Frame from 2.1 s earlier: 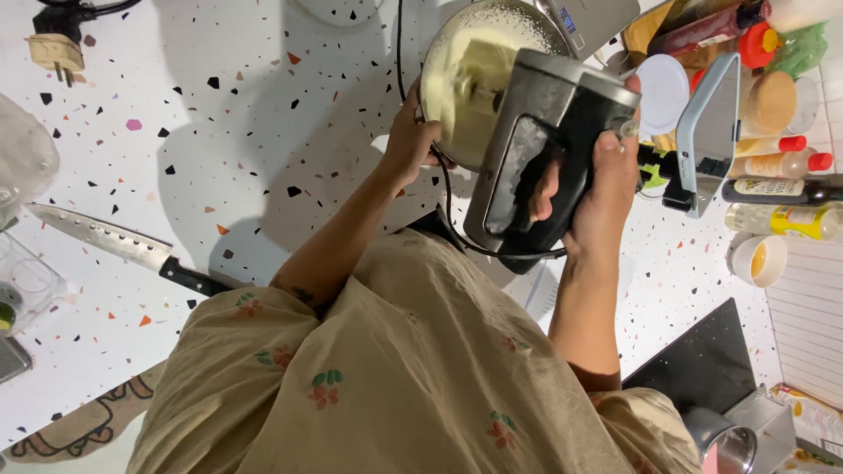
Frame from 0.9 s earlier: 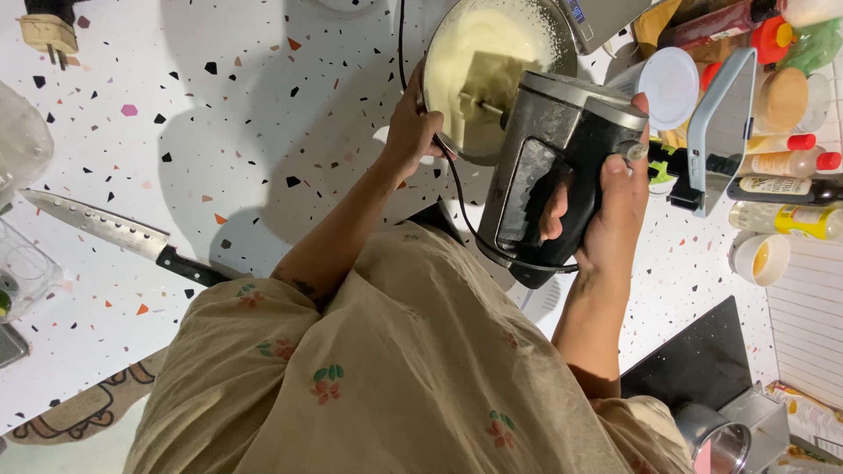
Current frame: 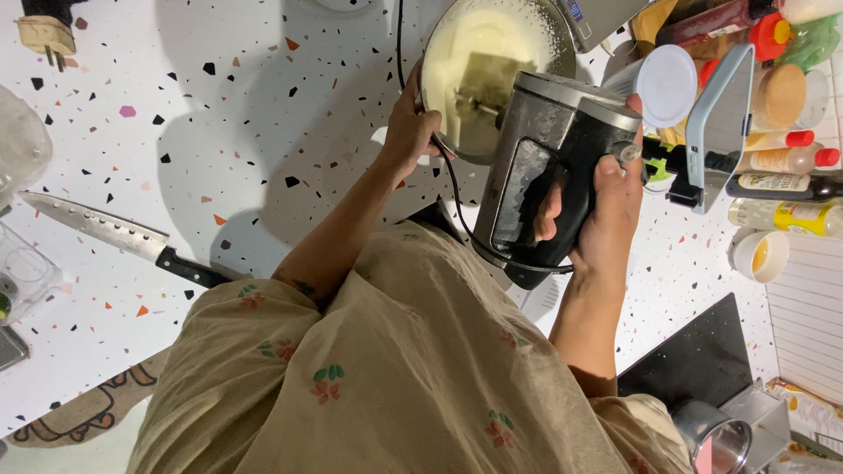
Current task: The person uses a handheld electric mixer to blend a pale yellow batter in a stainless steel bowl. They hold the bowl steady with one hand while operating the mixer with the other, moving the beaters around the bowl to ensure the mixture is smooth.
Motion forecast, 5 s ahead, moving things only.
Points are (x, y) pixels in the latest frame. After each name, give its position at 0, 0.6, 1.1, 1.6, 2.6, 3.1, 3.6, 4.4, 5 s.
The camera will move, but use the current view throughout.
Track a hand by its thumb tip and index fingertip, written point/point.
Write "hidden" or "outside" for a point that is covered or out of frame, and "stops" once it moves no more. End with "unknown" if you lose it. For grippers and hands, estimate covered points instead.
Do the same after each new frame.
right hand: (609, 156)/(636, 104) (609, 153)/(638, 104) (608, 155)/(637, 105) (610, 156)/(641, 105) (613, 151)/(651, 95) (603, 161)/(642, 107) stops

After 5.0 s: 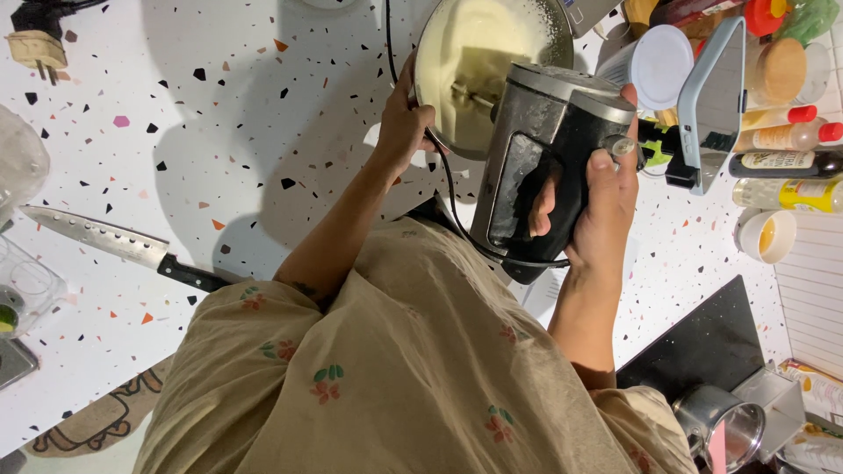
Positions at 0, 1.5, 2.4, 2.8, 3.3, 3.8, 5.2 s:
black and silver hand mixer: (549, 169) (549, 158) (562, 150) (564, 149) (555, 136) (550, 150) (553, 160)
right hand: (597, 147)/(634, 93) (593, 135)/(633, 76) (614, 124)/(649, 68) (616, 124)/(653, 72) (605, 112)/(645, 59) (601, 126)/(637, 68) (610, 125)/(630, 74)

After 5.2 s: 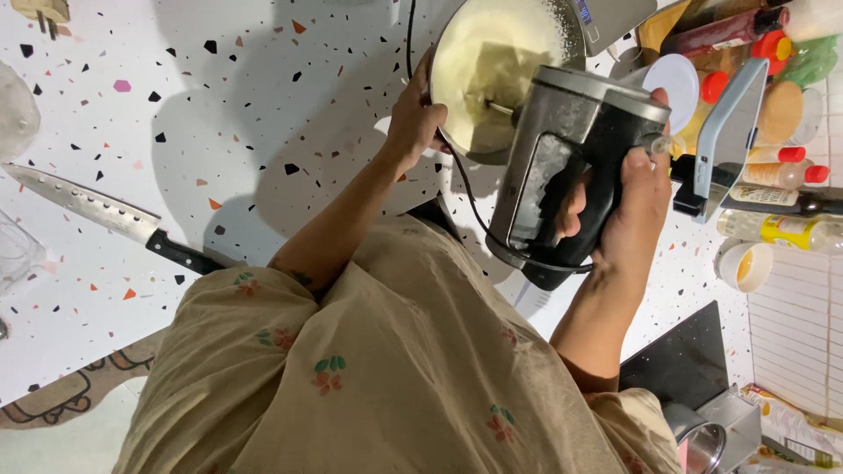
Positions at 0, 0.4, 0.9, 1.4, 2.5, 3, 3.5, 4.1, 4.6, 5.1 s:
black and silver hand mixer: (574, 174) (576, 173) (585, 163) (587, 145) (589, 169) (595, 151) (592, 138) (583, 173) (587, 175) (591, 162)
left hand: (440, 121)/(428, 48) (441, 117)/(429, 45) (446, 121)/(440, 48) (449, 122)/(445, 54) (447, 122)/(437, 52) (451, 125)/(443, 54) (450, 124)/(442, 50) (447, 118)/(439, 44) stops
right hand: (637, 146)/(659, 99) (641, 147)/(663, 99) (647, 141)/(678, 95) (651, 134)/(660, 101) (648, 147)/(681, 99) (656, 130)/(689, 83) (658, 119)/(647, 102) (643, 152)/(672, 96) (650, 153)/(676, 102) (645, 142)/(684, 89)

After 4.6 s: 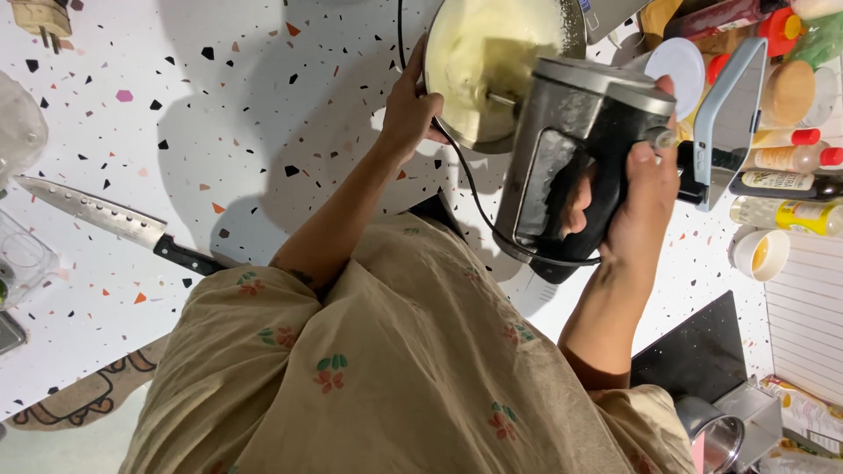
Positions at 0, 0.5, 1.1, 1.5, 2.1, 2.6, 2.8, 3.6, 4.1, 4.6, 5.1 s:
black and silver hand mixer: (581, 166) (584, 153) (571, 139) (574, 133) (577, 162) (586, 145) (571, 155) (576, 145) (572, 162) (580, 162) (589, 151)
right hand: (643, 141)/(670, 87) (637, 129)/(678, 73) (633, 113)/(674, 59) (632, 108)/(676, 53) (631, 133)/(661, 78) (638, 115)/(676, 58) (628, 120)/(658, 62) (640, 116)/(668, 54) (628, 130)/(653, 72) (637, 131)/(666, 74) (644, 121)/(680, 65)

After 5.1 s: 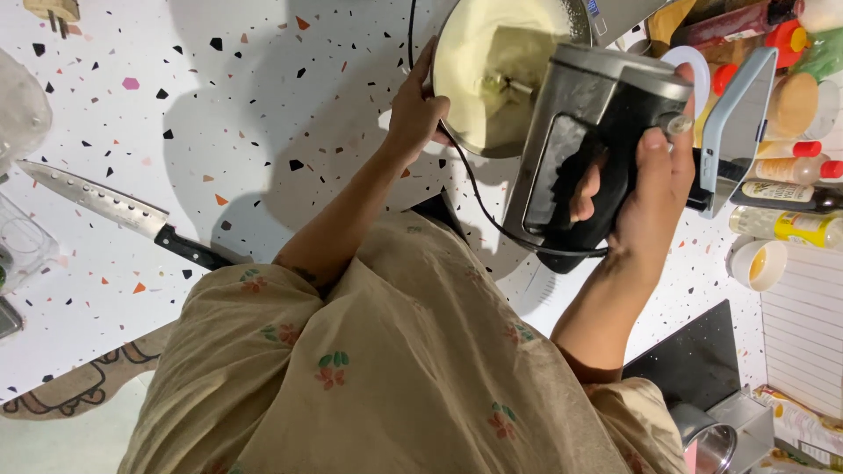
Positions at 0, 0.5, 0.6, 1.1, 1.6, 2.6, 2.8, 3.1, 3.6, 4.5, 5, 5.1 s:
black and silver hand mixer: (595, 155) (593, 136) (580, 143) (580, 163) (591, 159) (585, 139) (594, 163) (578, 156) (572, 170) (578, 149) (585, 133) (574, 152)
right hand: (652, 126)/(688, 73) (652, 109)/(694, 55) (641, 118)/(673, 55) (635, 133)/(664, 73) (642, 128)/(678, 70) (644, 110)/(678, 48) (651, 131)/(680, 73) (630, 124)/(663, 56) (619, 143)/(655, 82) (635, 125)/(678, 72) (646, 109)/(693, 53) (632, 126)/(670, 63)

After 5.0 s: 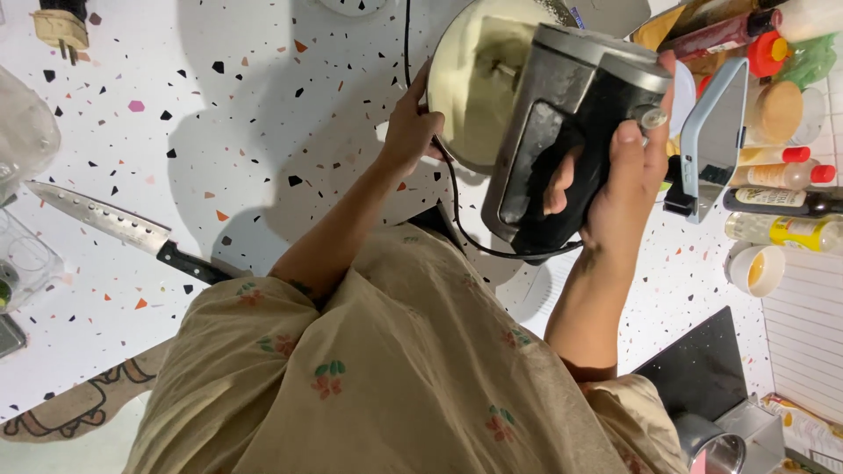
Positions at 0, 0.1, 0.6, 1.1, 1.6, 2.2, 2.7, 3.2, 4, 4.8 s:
black and silver hand mixer: (572, 142) (561, 159) (557, 176) (571, 171) (576, 154) (560, 173) (568, 167) (576, 147) (579, 146) (572, 142)
right hand: (627, 118)/(670, 65) (614, 134)/(649, 75) (595, 150)/(630, 83) (614, 140)/(653, 79) (624, 125)/(670, 70) (606, 147)/(640, 85) (608, 142)/(647, 81) (621, 119)/(668, 62) (623, 113)/(664, 58) (615, 111)/(663, 55)

